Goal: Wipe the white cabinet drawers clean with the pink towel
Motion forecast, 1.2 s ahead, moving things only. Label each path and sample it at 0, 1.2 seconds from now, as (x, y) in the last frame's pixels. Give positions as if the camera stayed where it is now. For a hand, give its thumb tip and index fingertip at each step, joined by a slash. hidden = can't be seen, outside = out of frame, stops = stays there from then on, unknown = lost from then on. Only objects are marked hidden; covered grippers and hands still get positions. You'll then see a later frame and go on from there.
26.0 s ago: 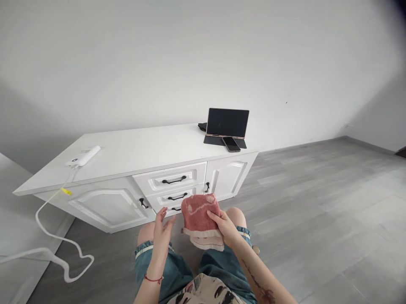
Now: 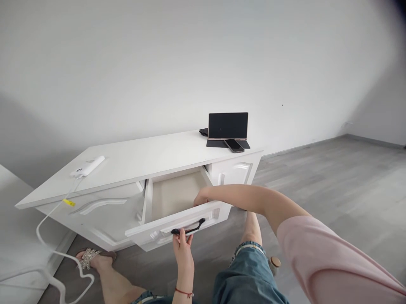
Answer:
white drawer with black handle: (183, 222) (184, 211)
left hand: (182, 227)/(181, 228) (173, 232)/(178, 226)

